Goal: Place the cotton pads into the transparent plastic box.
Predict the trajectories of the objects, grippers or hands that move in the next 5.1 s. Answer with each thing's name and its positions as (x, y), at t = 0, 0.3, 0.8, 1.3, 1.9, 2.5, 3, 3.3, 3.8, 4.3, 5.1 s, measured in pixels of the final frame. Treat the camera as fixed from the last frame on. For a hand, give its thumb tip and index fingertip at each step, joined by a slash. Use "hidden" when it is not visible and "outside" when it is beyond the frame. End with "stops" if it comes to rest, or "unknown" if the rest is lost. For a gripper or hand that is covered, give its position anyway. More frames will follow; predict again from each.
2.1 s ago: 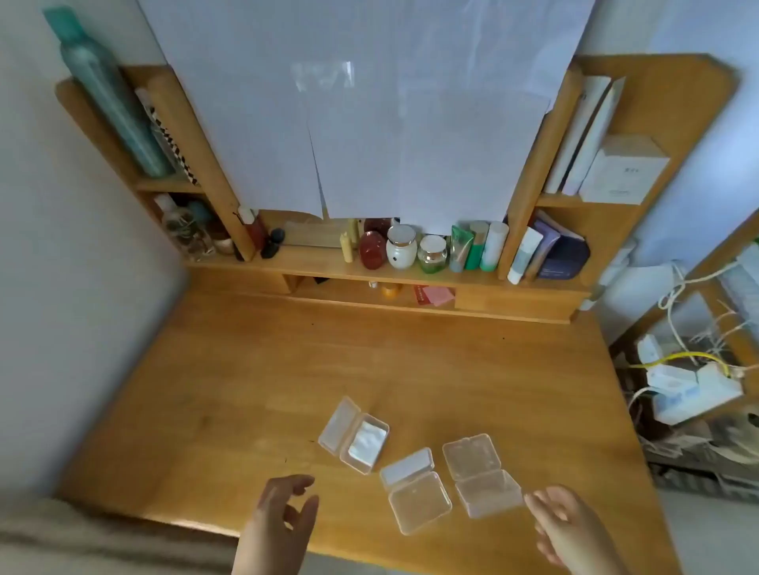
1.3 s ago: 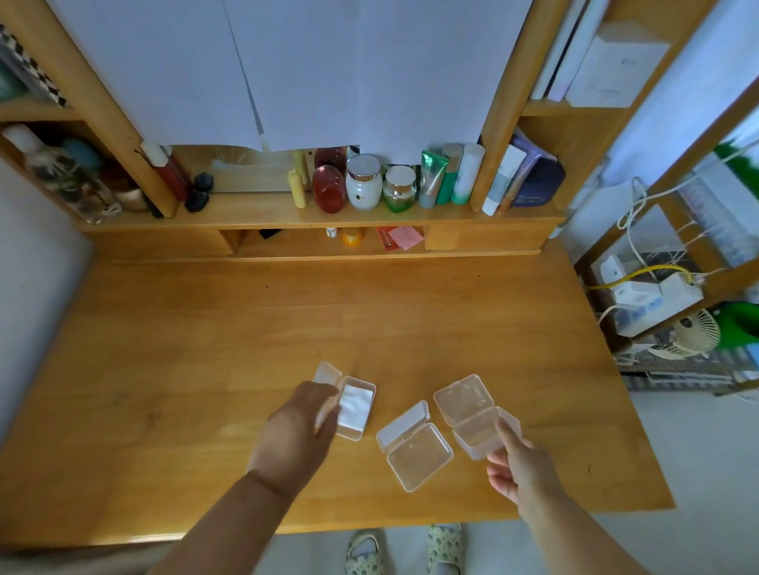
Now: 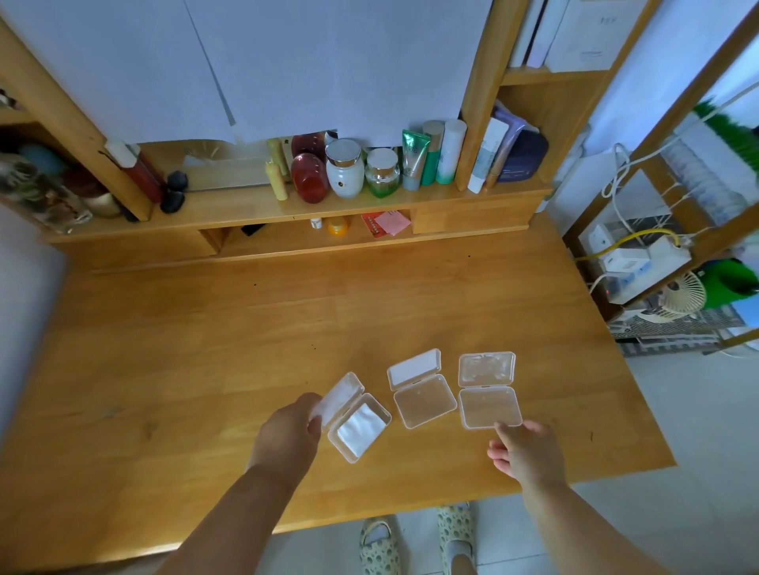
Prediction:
transparent plastic box with hinged lid: (489, 390) (481, 373) stops
blue and white drawstring bag: hidden hidden hidden hidden outside outside outside outside outside outside (735, 443)
left hand: (314, 416)/(318, 403) (332, 434)/(331, 399) (549, 454)/(562, 433) outside outside outside outside outside outside outside (724, 456)/outside
right hand: (496, 424)/(515, 420) (521, 470)/(532, 457) (670, 470)/(663, 470) outside outside outside outside outside outside outside (728, 447)/(728, 438)

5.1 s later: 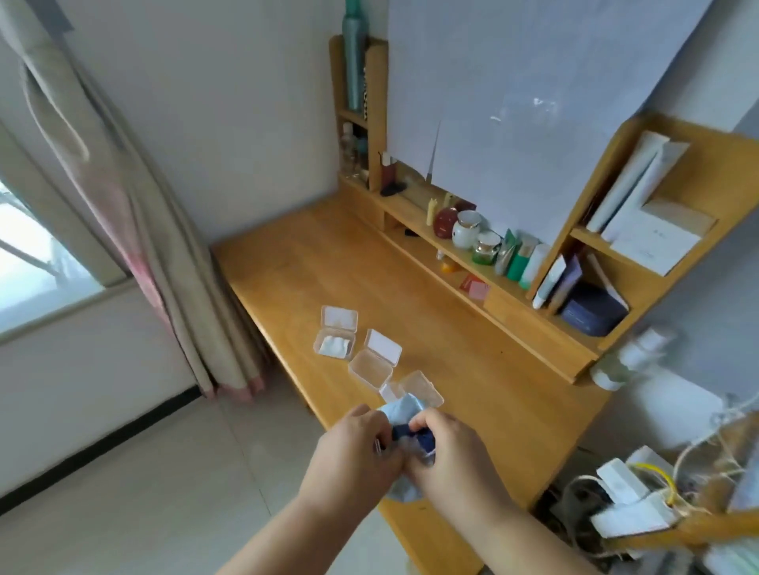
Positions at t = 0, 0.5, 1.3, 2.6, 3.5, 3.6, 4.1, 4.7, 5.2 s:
transparent plastic box with hinged lid: (417, 389) (417, 389) (417, 389) (417, 389) (417, 389) (417, 398) (437, 471) (426, 436) (425, 436)
blue and white drawstring bag: (406, 441) (436, 355) (438, 401) (480, 478) (510, 416) stops
left hand: (397, 445)/(381, 453) (423, 355)/(415, 351) (446, 365)/(449, 361) (427, 460)/(452, 447) (378, 395)/(409, 389) (381, 402)/(397, 403) (401, 505)/(406, 501) (399, 457)/(405, 450) (399, 459)/(404, 453)
right hand: (403, 442)/(406, 435) (439, 354)/(452, 362) (452, 401)/(456, 419) (510, 528)/(515, 492) (451, 503)/(456, 488) (431, 501)/(433, 487) (426, 505)/(437, 489) (495, 456)/(500, 443) (512, 456)/(504, 443)

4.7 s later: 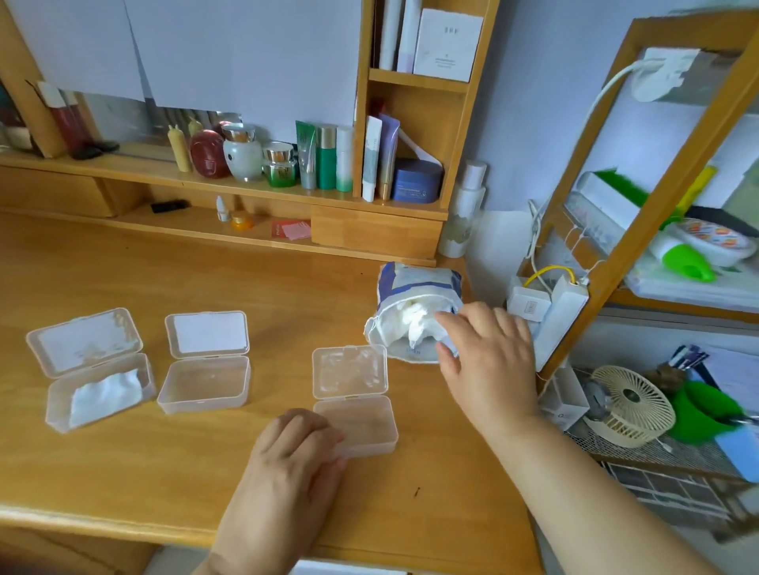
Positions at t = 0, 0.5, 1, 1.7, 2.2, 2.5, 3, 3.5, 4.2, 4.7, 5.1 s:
stack of white cotton pads: (416, 320) (420, 318) (423, 327) (443, 367) (377, 493) (392, 539) (409, 537) (417, 551) (437, 571) (419, 549) outside
left hand: (343, 452)/(342, 438) (344, 456)/(343, 445) (347, 458)/(343, 446) (375, 436)/(354, 373) (386, 479)/(374, 496) (421, 537)/(409, 504) (394, 574)/(397, 545) outside/(422, 539) (434, 564)/outside (401, 550)/(369, 565) outside/(449, 549)
right hand: (448, 345)/(445, 324) (454, 344)/(439, 335) (445, 334)/(443, 341) (448, 382)/(460, 367) (410, 473)/(396, 468) (391, 492)/(382, 496) (440, 544)/(446, 512) (433, 562)/(429, 526) (450, 549)/(439, 544) (455, 544)/(444, 518) (439, 550)/(450, 540)

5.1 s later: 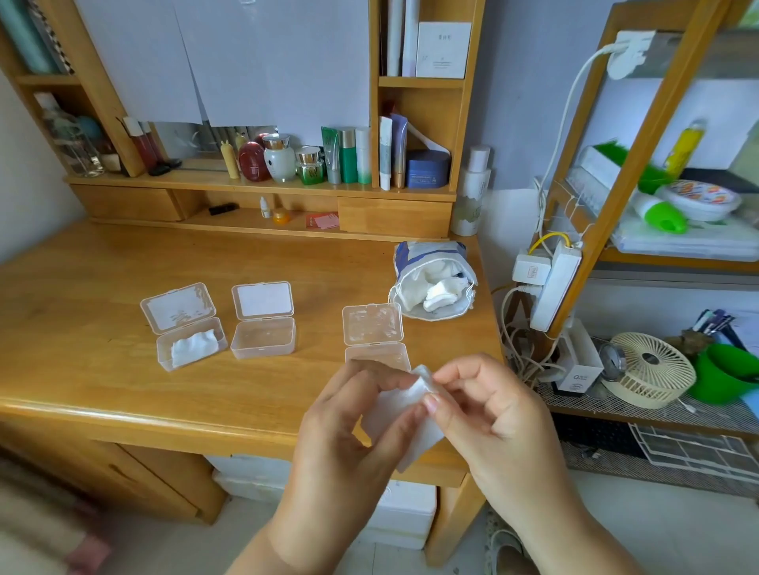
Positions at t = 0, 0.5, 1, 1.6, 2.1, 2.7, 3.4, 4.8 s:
stack of white cotton pads: (406, 417) (415, 423) (419, 429) (415, 426) (410, 430) (413, 402) (418, 398) (364, 358)
left hand: (426, 402)/(422, 387) (421, 414)/(416, 383) (404, 410)/(409, 407) (408, 409)/(402, 403) (400, 409)/(389, 393) (409, 403)/(377, 373) (392, 399)/(413, 431) (374, 394)/(339, 351)
right hand: (420, 398)/(426, 389) (422, 410)/(438, 382) (433, 405)/(425, 385) (428, 403)/(426, 394) (434, 382)/(418, 374) (410, 384)/(409, 404) (425, 381)/(413, 396) (379, 362)/(360, 350)

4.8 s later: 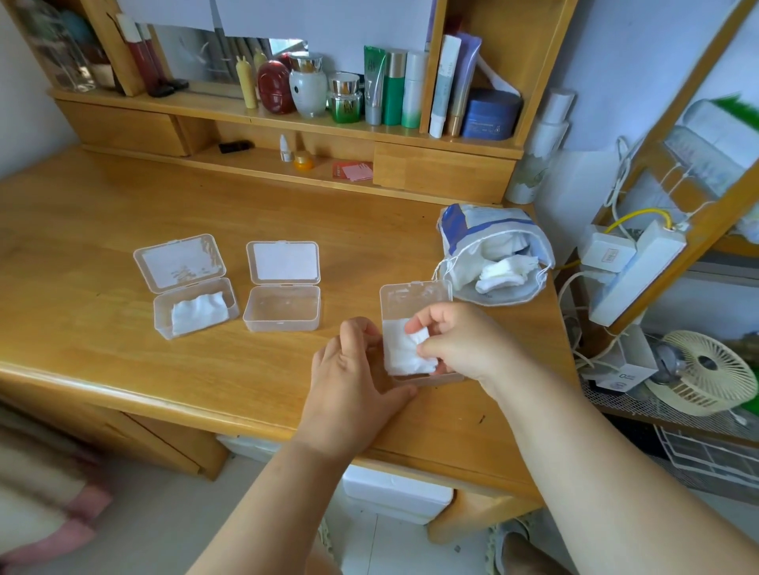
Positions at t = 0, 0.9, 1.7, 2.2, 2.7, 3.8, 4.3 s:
stack of white cotton pads: (407, 347) (403, 360) (420, 337) (419, 354) (413, 367) (426, 356) hidden
left hand: (417, 392)/(378, 338) (416, 389)/(385, 336) (401, 340)/(388, 318) (420, 391)/(381, 330) (432, 392)/(384, 338) (425, 389)/(417, 384) (419, 403)/(427, 373)
right hand: (425, 353)/(404, 337) (418, 354)/(399, 341) (423, 331)/(437, 297) (440, 345)/(415, 354) (410, 368)/(405, 354) (435, 383)/(438, 398) (440, 398)/(446, 386)

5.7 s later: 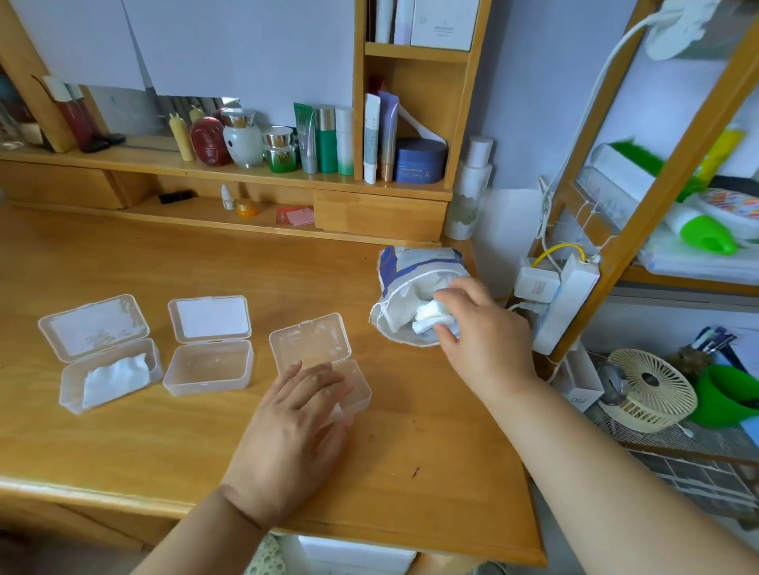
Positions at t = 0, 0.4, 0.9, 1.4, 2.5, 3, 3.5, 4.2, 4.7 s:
transparent plastic box with hinged lid: (320, 363) (317, 363) (306, 369) stops
stack of white cotton pads: (434, 315) (428, 311) (401, 416) (356, 425) (396, 497) (391, 480) (384, 492) (343, 430) (347, 429)
thin bunch of white cotton pads: hidden hidden hidden hidden hidden hidden (399, 422) (445, 373) (422, 313)
left hand: (347, 416)/(351, 389) (349, 420)/(349, 379) (386, 397)/(396, 404) (341, 405)/(361, 406) (393, 468)/(410, 470) (389, 488)/(362, 433) (379, 499)/(359, 462) (331, 428)/(327, 431) (334, 425)/(336, 426)
right hand: (440, 332)/(441, 299) (456, 318)/(446, 305) (406, 409)/(411, 349) (433, 418)/(404, 395) (384, 493)/(365, 490) (390, 487)/(356, 440) (401, 450)/(358, 442) (444, 375)/(443, 375) (408, 339)/(410, 336)

